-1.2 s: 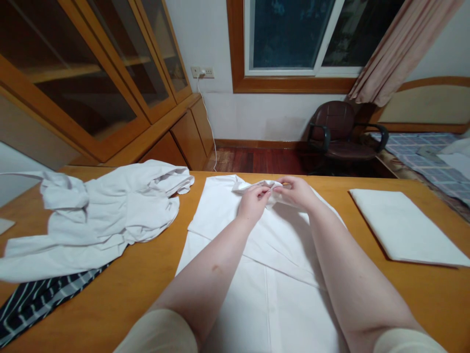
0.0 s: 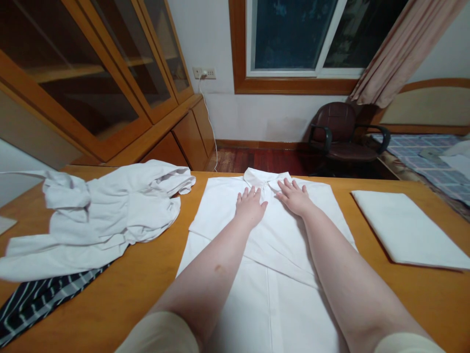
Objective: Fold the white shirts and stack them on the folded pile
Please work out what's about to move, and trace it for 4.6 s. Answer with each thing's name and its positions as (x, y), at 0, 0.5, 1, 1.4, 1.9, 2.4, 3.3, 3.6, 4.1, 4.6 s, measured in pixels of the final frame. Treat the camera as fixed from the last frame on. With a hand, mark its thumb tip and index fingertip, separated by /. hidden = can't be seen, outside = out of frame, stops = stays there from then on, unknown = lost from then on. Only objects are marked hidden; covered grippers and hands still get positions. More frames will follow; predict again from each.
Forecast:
left hand: (266, 202)/(260, 189) (251, 193)/(244, 183) (225, 183)/(220, 174) (212, 180)/(211, 174) (209, 175)/(209, 175) (209, 203)/(210, 195) (232, 197)/(237, 189) (221, 190)/(227, 187) (206, 190)/(211, 188) (207, 196)/(207, 187)
right hand: (277, 192)/(278, 182) (291, 187)/(297, 179) (296, 185)/(301, 175) (312, 179)/(319, 174) (323, 176)/(322, 178) (343, 199)/(342, 203) (308, 198)/(308, 197) (326, 191)/(322, 192) (345, 196)/(338, 196) (343, 197)/(338, 197)

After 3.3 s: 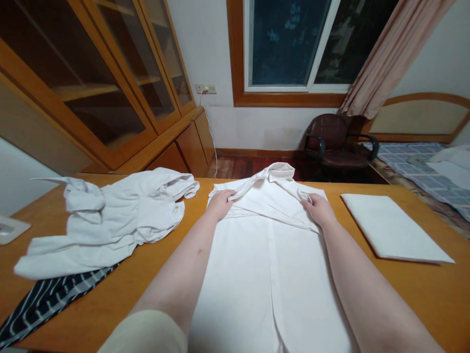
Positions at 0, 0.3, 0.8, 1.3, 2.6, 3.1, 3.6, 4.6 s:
white collared button-up shirt: (270, 257) (271, 253) (271, 256) (273, 265) (274, 267) stops
left hand: (233, 200)/(237, 193) (223, 194)/(228, 192) (209, 195)/(213, 193) (210, 200)/(210, 192) (194, 212)/(188, 211) (205, 206)/(204, 209) (209, 218)/(213, 213) (217, 205)/(211, 195)
right hand: (302, 200)/(303, 200) (317, 194)/(315, 195) (335, 198)/(329, 198) (332, 198)/(329, 199) (353, 214)/(353, 212) (335, 215)/(342, 213) (340, 217)/(340, 216) (306, 220)/(307, 207)

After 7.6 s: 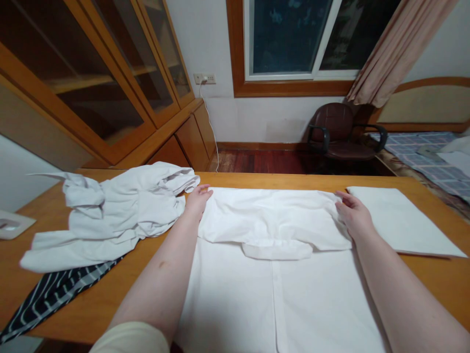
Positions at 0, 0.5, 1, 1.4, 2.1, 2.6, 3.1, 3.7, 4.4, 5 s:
white collared button-up shirt: (275, 262) (276, 263) (276, 263) (276, 262) (276, 263) (275, 256) (272, 245) stops
left hand: (213, 191)/(209, 184) (211, 194)/(206, 182) (211, 194)/(209, 187) (212, 193)/(210, 187) (214, 193)/(216, 184) (242, 208)/(239, 194) (242, 208)/(244, 198) (255, 231)/(266, 224) (241, 230)/(255, 227) (246, 223)/(252, 217)
right hand: (335, 203)/(336, 193) (334, 203)/(334, 194) (332, 203)/(335, 194) (338, 206)/(341, 210) (332, 206)/(336, 205) (296, 214)/(297, 199) (293, 218)/(292, 205) (295, 228)/(288, 224) (306, 229)/(298, 230) (303, 224)/(295, 222)

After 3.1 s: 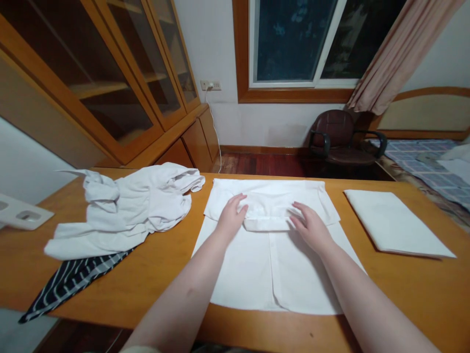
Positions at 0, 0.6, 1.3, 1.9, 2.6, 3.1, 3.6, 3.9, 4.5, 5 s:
left hand: (245, 205)/(246, 197) (256, 227)/(266, 221) (243, 226)/(256, 223) (247, 219)/(254, 214) (247, 226)/(258, 222) (242, 225)/(249, 228) (248, 222)/(252, 224) (263, 230)/(262, 211) (240, 215)/(232, 202) (225, 186)/(223, 185)
right hand: (292, 216)/(291, 204) (293, 225)/(287, 221) (303, 226)/(296, 227) (301, 221)/(294, 220) (292, 223)/(286, 220) (290, 231)/(278, 222) (287, 226)/(284, 226) (276, 228)/(275, 211) (292, 222)/(297, 209) (311, 187)/(312, 180)

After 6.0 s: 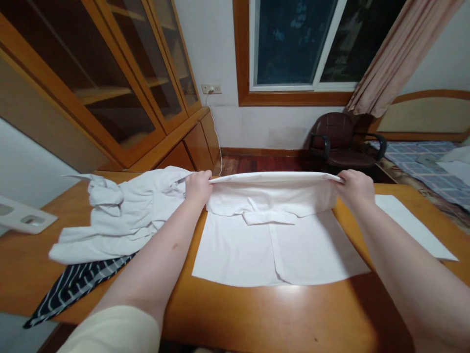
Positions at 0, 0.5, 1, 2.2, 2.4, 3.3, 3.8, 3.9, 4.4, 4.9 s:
white collared button-up shirt: (273, 229) (278, 244) (276, 242) (277, 212) (277, 213) (277, 216) (277, 218) stops
left hand: (211, 184)/(211, 183) (198, 253)/(201, 256) (200, 263)/(211, 252) (220, 212)/(215, 212) (220, 212)/(216, 211) unknown
right hand: (334, 180)/(338, 183) (365, 244)/(357, 238) (353, 256)/(342, 244) (345, 212)/(337, 216) (339, 214)/(338, 216) (347, 227)/(351, 227) (343, 222)/(350, 222) stops

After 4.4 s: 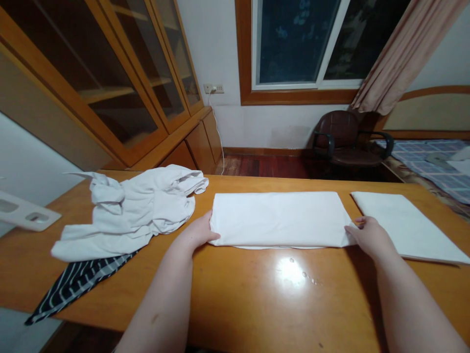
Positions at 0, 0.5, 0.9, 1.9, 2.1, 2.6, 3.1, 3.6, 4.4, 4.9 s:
left hand: (218, 237)/(218, 214) (239, 218)/(236, 205) unknown
right hand: (347, 226)/(355, 222) (348, 224)/(354, 221) (346, 224)/(352, 229) (262, 225)/(262, 207) (255, 214)/(259, 198) (316, 204)/(325, 196) (316, 204)/(325, 196) (319, 205)/(327, 197) (317, 204)/(324, 197) (266, 228)/(267, 210)

